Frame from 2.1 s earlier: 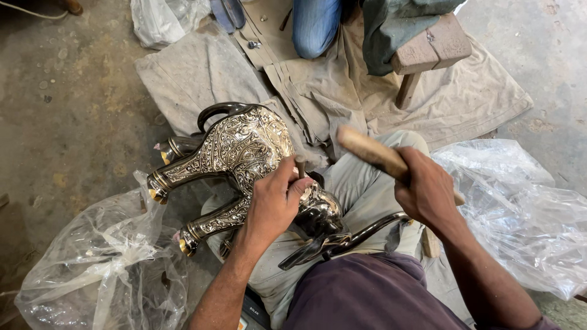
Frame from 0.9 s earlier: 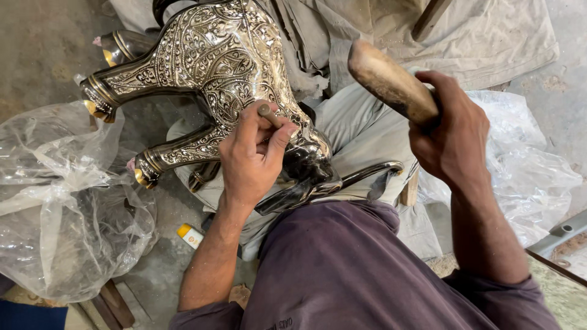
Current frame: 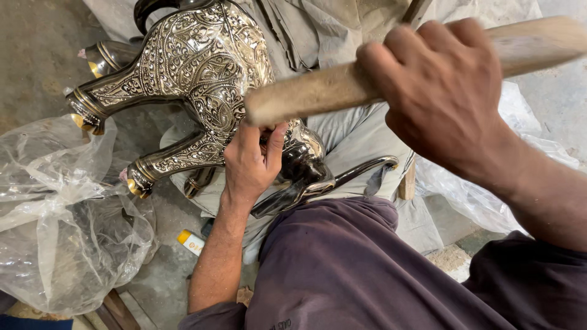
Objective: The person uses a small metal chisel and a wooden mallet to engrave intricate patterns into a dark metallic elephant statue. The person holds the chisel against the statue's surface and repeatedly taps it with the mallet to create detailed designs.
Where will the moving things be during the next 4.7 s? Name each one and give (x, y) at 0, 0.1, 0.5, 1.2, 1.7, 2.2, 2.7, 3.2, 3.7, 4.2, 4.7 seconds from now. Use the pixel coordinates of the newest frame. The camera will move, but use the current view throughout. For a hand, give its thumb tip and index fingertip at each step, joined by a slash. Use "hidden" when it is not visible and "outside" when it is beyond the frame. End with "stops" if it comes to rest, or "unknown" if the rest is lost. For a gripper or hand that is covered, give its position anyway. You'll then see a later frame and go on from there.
wooden mallet stick: (413, 72) (376, 72) (403, 69) (404, 78) (404, 75) (382, 83) (373, 72) (347, 71) (350, 78) (336, 78) (382, 133)
left hand: (284, 128)/(271, 123) (283, 127)/(270, 119) (281, 129)/(267, 115) (280, 128)/(267, 112) (281, 129)/(269, 115) (268, 128)/(250, 115) (276, 128)/(260, 118) (274, 129)/(261, 123) (273, 133)/(262, 124) (273, 132)/(261, 125) (191, 186)/(173, 189)
right hand: (384, 62)/(389, 63) (392, 73)/(372, 50) (379, 57)/(376, 56) (384, 68)/(385, 72) (377, 60)/(379, 58) (399, 72)/(386, 47) (355, 52)/(352, 43) (370, 77)/(355, 47) (367, 59)/(360, 49) (365, 64)/(356, 44) (378, 138)/(382, 123)

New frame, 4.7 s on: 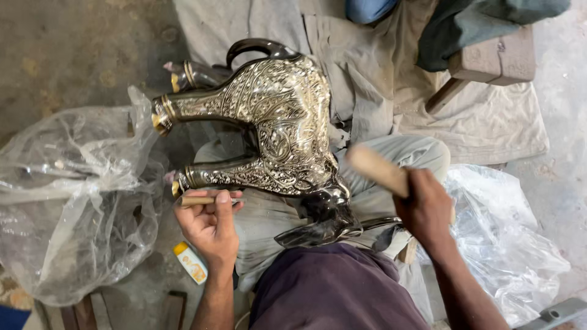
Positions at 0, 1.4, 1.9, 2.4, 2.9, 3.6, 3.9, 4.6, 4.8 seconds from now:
wooden mallet stick: (400, 182) (428, 176) (419, 175) (372, 146) (370, 153) (345, 167) (321, 164) (345, 177) (344, 180)
small metal chisel: (207, 200) (218, 187) (260, 175) (271, 167) hidden hidden hidden hidden hidden
left hand: (224, 195)/(207, 194) (231, 189)/(219, 176) (276, 179)/(263, 166) (287, 175)/(276, 166) (280, 175)/(270, 167) (282, 179)/(273, 179) (281, 182)/(271, 182) (279, 192)/(276, 188) (276, 197)/(269, 186)
right hand: (396, 185)/(402, 173) (405, 183)/(413, 177) (396, 182)/(410, 167) (373, 146)/(349, 118) (374, 152)/(336, 126) (342, 155)/(295, 139) (339, 157)/(293, 131) (304, 176)/(290, 154) (302, 177)/(283, 162)

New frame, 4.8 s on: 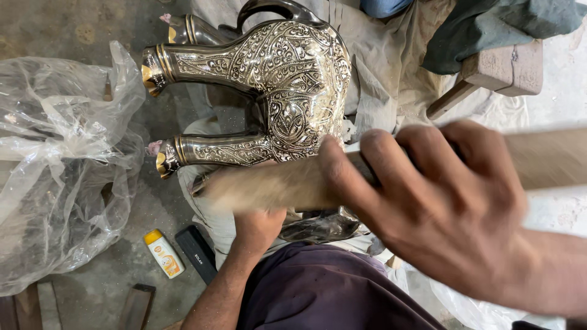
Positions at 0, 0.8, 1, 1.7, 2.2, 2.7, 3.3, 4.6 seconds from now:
wooden mallet stick: (413, 171) (432, 183) (431, 189) (405, 202) (402, 207) (399, 199) (393, 200) (421, 197)
small metal chisel: hidden (267, 169) (320, 158) (386, 166) (386, 175) stops
left hand: (283, 192)/(278, 179) (294, 177)/(275, 167) (338, 171)/(326, 157) (367, 171)/(388, 161) (378, 174)/(392, 172) (382, 171)/(392, 170) (376, 174)/(385, 172) (367, 169)/(388, 167)
right hand: (351, 164)/(340, 141) (439, 187)/(459, 163) (409, 214)/(426, 212) (376, 223)/(384, 220) (367, 219)/(374, 220) (374, 224)/(385, 218) (375, 223)/(386, 221) (379, 216)/(387, 217)

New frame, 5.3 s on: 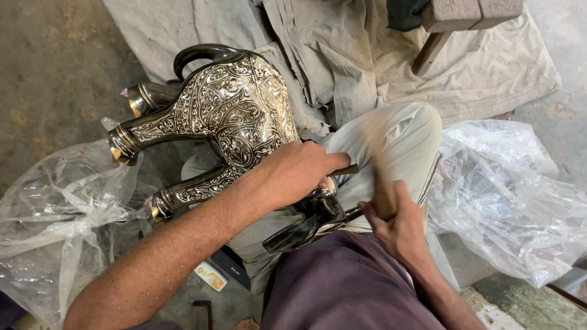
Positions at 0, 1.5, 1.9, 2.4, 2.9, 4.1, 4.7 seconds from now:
wooden mallet stick: (382, 179) (378, 180) (372, 181) (408, 180) (368, 187) (414, 199) (434, 158)
small metal chisel: (341, 171) (335, 178) (334, 180) (334, 179) (326, 183) (335, 196) (318, 160)
left hand: (327, 174)/(346, 162) (320, 178)/(338, 172) (319, 179)/(335, 175) (319, 180)/(335, 175) (319, 181)/(327, 180) (317, 192)/(331, 187) (299, 173)/(309, 157)
right hand: (363, 202)/(380, 197) (361, 201)/(385, 192) (357, 200)/(379, 191) (360, 197)/(378, 189) (364, 196)/(380, 183) (367, 188)/(381, 183) (384, 184)/(402, 174)

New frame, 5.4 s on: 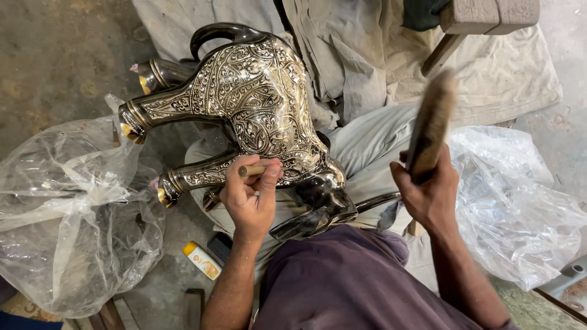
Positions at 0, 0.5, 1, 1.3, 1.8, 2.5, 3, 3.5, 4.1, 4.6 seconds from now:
wooden mallet stick: (428, 138) (385, 138) (382, 149) (344, 168) (311, 183) (323, 180) (413, 145) (398, 152) (423, 147) (362, 160)
left hand: (275, 169)/(258, 156) (275, 179)/(268, 165) (275, 180)/(270, 175) (275, 189)/(270, 176) (271, 195)/(264, 182) (277, 182)/(274, 175) (280, 177)/(275, 174) (289, 185)/(280, 168) (282, 182)/(284, 173) (289, 178)/(282, 168)
right hand: (400, 166)/(420, 144) (338, 137)/(318, 116) (296, 166)/(265, 139) (299, 177)/(272, 151) (308, 172)/(279, 149) (309, 174)/(303, 141) (329, 155)/(322, 121) (360, 152)/(351, 126) (363, 148)/(363, 127) (388, 137)/(376, 127)

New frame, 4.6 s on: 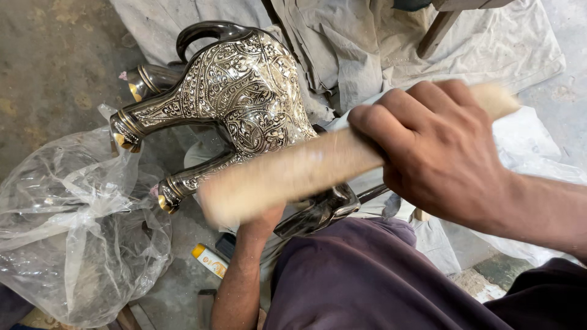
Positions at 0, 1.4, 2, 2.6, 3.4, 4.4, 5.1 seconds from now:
wooden mallet stick: (358, 149) (417, 120) (405, 136) (353, 173) (350, 156) (323, 123) (396, 112)
left hand: (289, 174)/(281, 165) (281, 163)/(271, 154) (294, 175)/(284, 164) (290, 162)/(280, 159) (296, 172)/(289, 160) (300, 155)/(287, 160) (306, 156)/(294, 148)
right hand: (383, 124)/(369, 115) (412, 98)/(415, 88) (342, 138)/(349, 131) (346, 143)/(352, 128) (373, 126)/(371, 118) (375, 104)/(375, 100) (372, 98)/(372, 96)

